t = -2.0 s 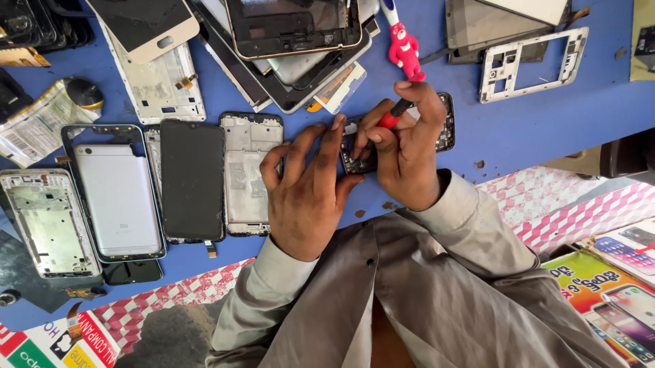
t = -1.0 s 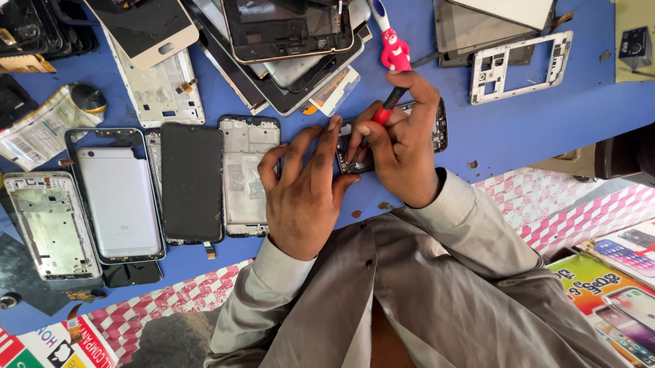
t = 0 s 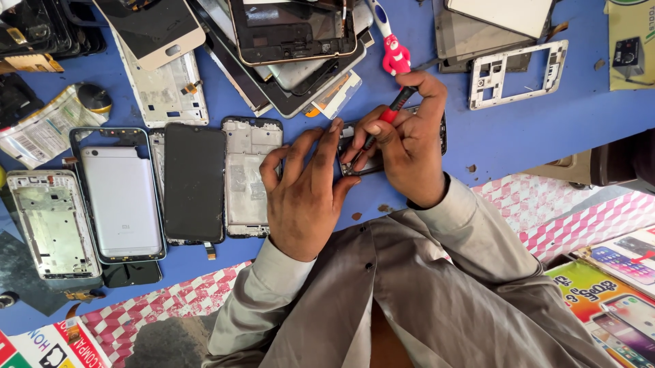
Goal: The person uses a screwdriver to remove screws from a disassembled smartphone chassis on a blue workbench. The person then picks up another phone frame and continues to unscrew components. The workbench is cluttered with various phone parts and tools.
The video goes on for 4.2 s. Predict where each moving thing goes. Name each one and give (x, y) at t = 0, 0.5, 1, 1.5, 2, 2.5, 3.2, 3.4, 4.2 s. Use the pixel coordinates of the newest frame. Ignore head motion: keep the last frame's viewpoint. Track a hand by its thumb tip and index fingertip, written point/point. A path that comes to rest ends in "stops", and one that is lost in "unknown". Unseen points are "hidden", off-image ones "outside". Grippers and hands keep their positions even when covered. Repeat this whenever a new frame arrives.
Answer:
red and black screwdriver: (387, 118) (400, 118) (405, 136) (404, 142) (406, 143) (411, 140) (412, 141) (410, 140) (408, 134)
left hand: (360, 181)/(334, 128) (360, 180)/(341, 128) (360, 179)/(344, 136) (360, 178)/(344, 151) (360, 179)/(345, 156) (360, 179)/(344, 159) (351, 168)/(341, 172) (349, 169)/(343, 167) (338, 168)/(338, 167)
right hand: (372, 119)/(400, 81) (391, 114)/(425, 84) (387, 136)/(428, 112) (385, 143)/(428, 123) (389, 143)/(428, 127) (397, 138)/(434, 122) (398, 139)/(433, 123) (394, 139)/(431, 119) (393, 128)/(428, 111)

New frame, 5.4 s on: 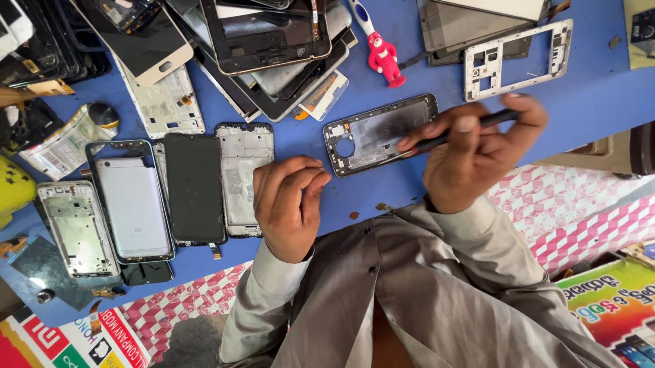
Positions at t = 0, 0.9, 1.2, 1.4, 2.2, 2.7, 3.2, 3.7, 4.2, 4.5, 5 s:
red and black screwdriver: (450, 136) (503, 129) (506, 139) (507, 141) (484, 143) (487, 142) (487, 129) (488, 122) (479, 115) (463, 123) (446, 154)
dark phone chassis with round camera hole: (381, 134) (381, 134) (381, 134) (381, 134) (381, 134) (381, 134) (381, 134) (385, 142) (379, 139) (380, 143) (382, 148)
left hand: (326, 170)/(317, 171) (309, 238)/(275, 262) (281, 309)/(263, 316) (240, 295)/(224, 313) (316, 316)/(306, 304) (357, 226)/(340, 215) (353, 213)/(336, 187) (363, 206)/(353, 186) (358, 206)/(356, 190) (356, 202)/(350, 189) (372, 213)/(363, 204)
right hand: (466, 121)/(503, 104) (512, 112)/(546, 95) (521, 119)/(550, 98) (525, 118)/(553, 99) (498, 123)/(521, 97) (501, 120)/(526, 94) (495, 111)/(528, 82) (495, 108)/(532, 77) (460, 115)/(477, 87) (447, 128)/(466, 110) (408, 168)/(439, 147)

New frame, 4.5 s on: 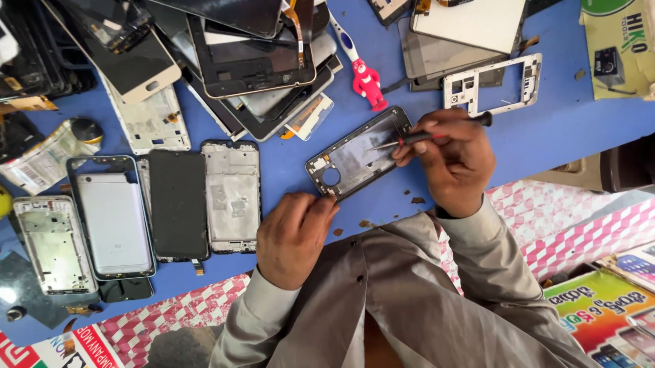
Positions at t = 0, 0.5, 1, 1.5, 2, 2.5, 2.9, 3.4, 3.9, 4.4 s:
red and black screwdriver: (432, 134) (419, 162) (422, 148) (420, 129) (415, 133) (419, 136) (417, 139) (413, 139) (420, 140) (413, 143)
dark phone chassis with round camera hole: (361, 152) (364, 156) (361, 164) stops
left hand: (337, 208)/(330, 196) (352, 219)/(343, 210) (367, 223)/(355, 192) (380, 214)/(347, 146) (371, 201)/(347, 150) (367, 202)/(343, 150) (368, 200)/(342, 151) (369, 199)/(342, 150) (372, 197)/(342, 151) (382, 201)/(339, 154)
right hand: (418, 139)/(434, 123) (386, 176)/(412, 156) (393, 160)/(419, 136) (395, 133)/(409, 131) (380, 141)/(404, 137) (389, 137)/(397, 136) (386, 142)/(395, 141) (382, 144)/(392, 142) (387, 142)/(397, 142) (378, 140)/(389, 142)

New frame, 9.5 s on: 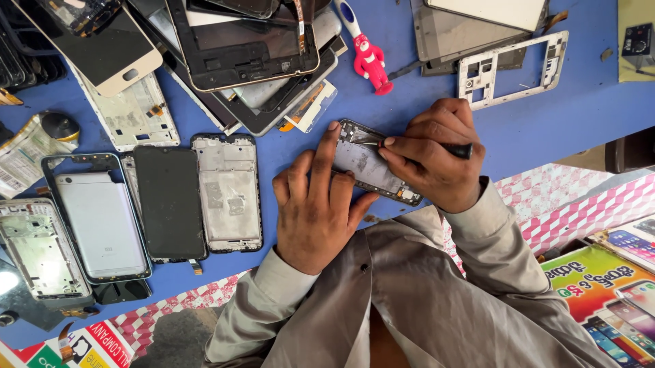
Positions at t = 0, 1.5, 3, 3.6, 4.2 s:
right hand: (379, 150)/(394, 146) (381, 149)/(393, 149) (380, 148)/(390, 147) (383, 138)/(396, 139) (385, 137)/(396, 142)

